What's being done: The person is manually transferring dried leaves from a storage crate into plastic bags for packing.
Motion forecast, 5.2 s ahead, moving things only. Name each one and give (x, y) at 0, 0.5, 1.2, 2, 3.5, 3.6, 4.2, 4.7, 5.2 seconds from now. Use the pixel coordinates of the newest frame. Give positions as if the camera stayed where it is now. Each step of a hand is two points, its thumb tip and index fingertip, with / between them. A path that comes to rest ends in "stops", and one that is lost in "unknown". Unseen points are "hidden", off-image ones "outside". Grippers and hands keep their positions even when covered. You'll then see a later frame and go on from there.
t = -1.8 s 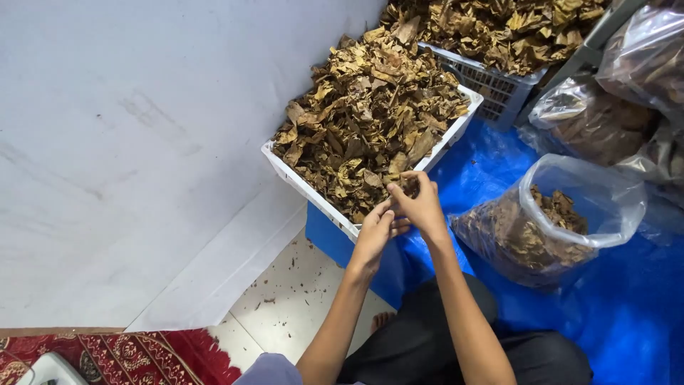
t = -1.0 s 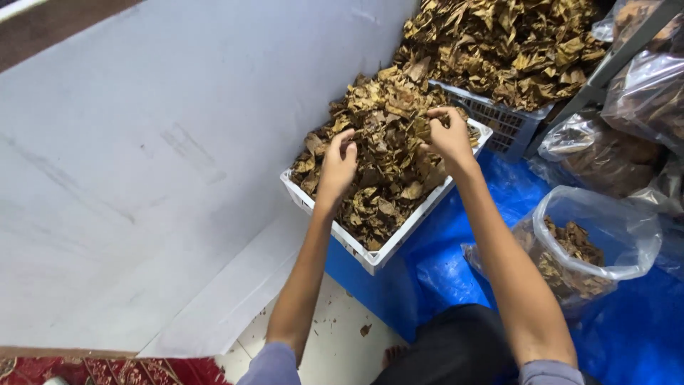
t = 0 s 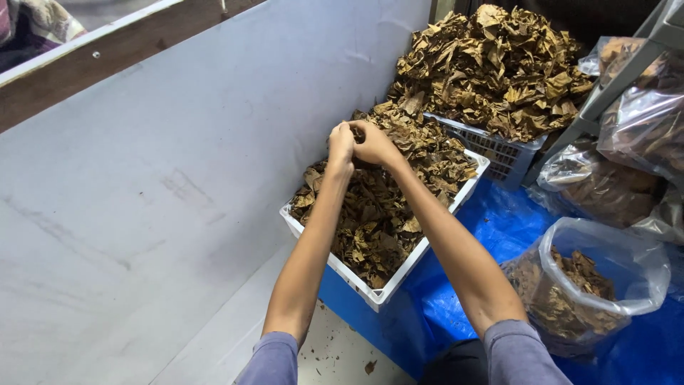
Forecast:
handful of dried brown leaves: (357, 137) (374, 121) (560, 172) (585, 256) hidden hidden hidden hidden hidden
handful of dried brown leaves: hidden hidden hidden hidden hidden hidden (388, 143) (395, 118) (390, 121)
left hand: (344, 123)/(345, 123) (378, 114)/(376, 115) (551, 173)/(538, 170) (619, 228)/(597, 227) outside outside (367, 142)/(366, 132) (394, 106)/(389, 115) (383, 97)/(385, 107)
right hand: (347, 143)/(344, 125) (379, 99)/(374, 102) (580, 170)/(571, 158) (597, 222)/(583, 229) (565, 237)/(579, 231) (574, 227)/(586, 224) (410, 138)/(419, 129) (396, 118)/(404, 113) (392, 102)/(388, 109)

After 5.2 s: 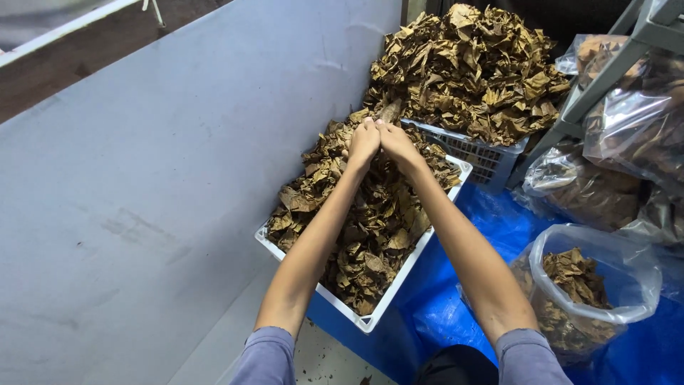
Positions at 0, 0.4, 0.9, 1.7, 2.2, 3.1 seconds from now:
handful of dried brown leaves: (379, 142) (384, 142) (381, 147) (375, 130) (464, 141) (605, 278)
left hand: (370, 119)/(372, 128) (364, 122)/(360, 125) (369, 121)/(363, 124) (364, 115)/(365, 109) (460, 125)/(457, 118) (617, 247)/(613, 237)
right hand: (379, 121)/(375, 128) (394, 123)/(392, 132) (375, 126)/(369, 126) (373, 118)/(371, 115) (462, 133)/(457, 133) (609, 261)/(607, 253)

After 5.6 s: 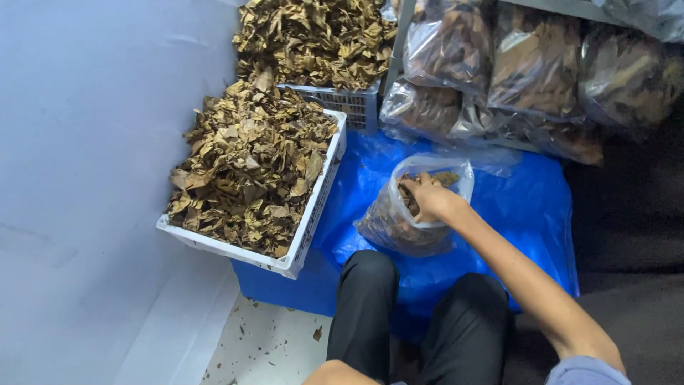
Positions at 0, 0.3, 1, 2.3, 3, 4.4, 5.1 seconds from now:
open clear plastic bag of dried leaves: (415, 207) (415, 207) (429, 217) (438, 210) (434, 213) (450, 206) (446, 201)
right hand: (413, 223)/(404, 184) (416, 229)/(405, 176) (411, 237)/(414, 190) (475, 213)/(471, 202) (459, 220)/(464, 206) (487, 213)/(501, 194) (417, 229)/(407, 190)

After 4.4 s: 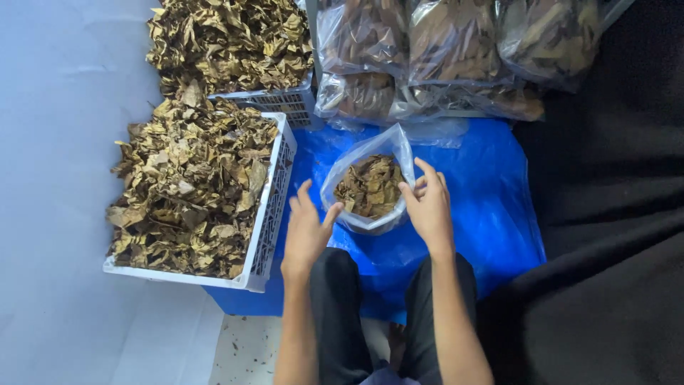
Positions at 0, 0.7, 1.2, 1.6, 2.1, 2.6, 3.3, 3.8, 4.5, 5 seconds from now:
open clear plastic bag of dried leaves: (370, 185) (368, 181) (366, 179) (360, 186) (370, 180) (373, 187) (363, 189) (354, 182) (365, 181) (361, 185)
left hand: (341, 203)/(309, 181) (329, 191)/(330, 177) (326, 185)/(325, 171) (329, 180)/(335, 178) (330, 180)/(340, 172) (330, 184)/(337, 172) (328, 188)/(337, 178) (323, 162)/(331, 155) (320, 152)/(323, 148) (318, 161)/(312, 161)
right hand: (404, 185)/(416, 163) (360, 210)/(345, 173) (352, 199)/(346, 168) (356, 210)/(341, 176) (344, 188)/(350, 160) (359, 212)/(345, 177) (364, 192)/(372, 165) (371, 172)/(372, 165) (370, 182)/(373, 158) (368, 173)/(361, 156)

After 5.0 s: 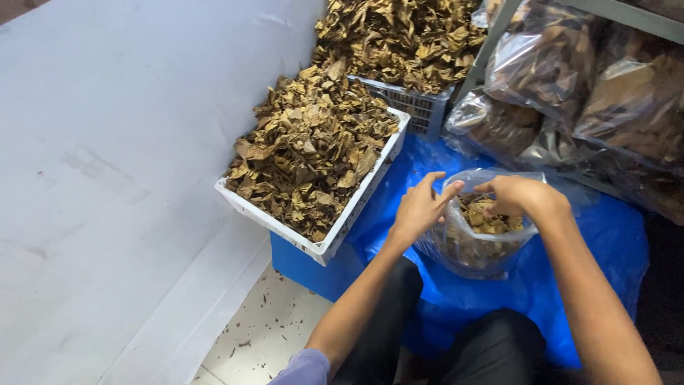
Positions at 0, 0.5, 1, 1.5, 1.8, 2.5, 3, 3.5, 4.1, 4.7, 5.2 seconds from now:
handful of dried brown leaves: hidden hidden hidden hidden hidden (305, 114) (296, 108) (298, 88) (302, 102) (303, 82) (300, 70)
left hand: (463, 185)/(446, 180) (384, 187)/(385, 179) (253, 162)/(250, 147) (269, 104)/(258, 86) (279, 100)/(268, 99) (285, 100)/(278, 102) (285, 94)/(284, 95) (288, 78)/(285, 81) (291, 90)/(285, 90) (293, 81)/(284, 69) (285, 58)/(289, 51)
right hand: (485, 214)/(482, 194) (442, 166)/(447, 143) (313, 114)/(329, 99) (300, 120)/(309, 108) (299, 100)/(305, 95) (307, 107)/(323, 111) (301, 103)/(302, 92) (298, 90)/(308, 69) (302, 85)/(309, 95) (299, 91)/(306, 67) (295, 84)/(295, 51)

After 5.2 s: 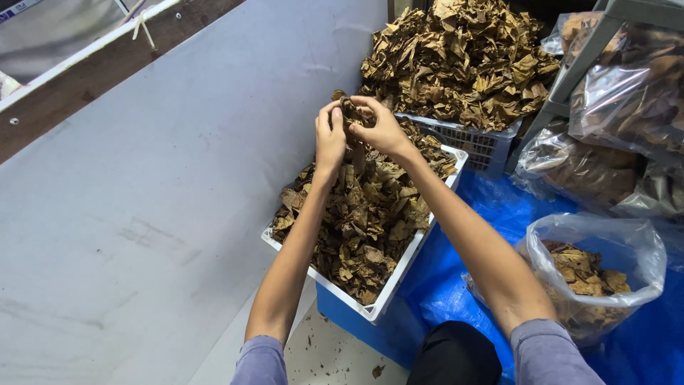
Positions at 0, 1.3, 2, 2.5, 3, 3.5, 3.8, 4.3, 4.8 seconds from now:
open clear plastic bag of dried leaves: (588, 277) (588, 277) (588, 277) (588, 277) (588, 277) (588, 277) (588, 277) (578, 299) (583, 301)
handful of dried brown leaves: (354, 117) (385, 118) (625, 186) (596, 257) (572, 273) hidden hidden hidden hidden
left hand: (340, 109)/(342, 100) (361, 94)/(360, 95) (631, 144)/(591, 147) (609, 236)/(593, 221) (557, 262)/(546, 231) (563, 276)/(585, 246) (571, 290)/(593, 259) (596, 309)/(598, 294) (600, 333)/(594, 313)
right hand: (349, 132)/(348, 99) (387, 126)/(382, 98) (640, 192)/(633, 158) (604, 272)/(611, 246) (598, 310)/(595, 279) (640, 307)/(640, 283) outside (665, 336)/(661, 323) outside/(680, 331)

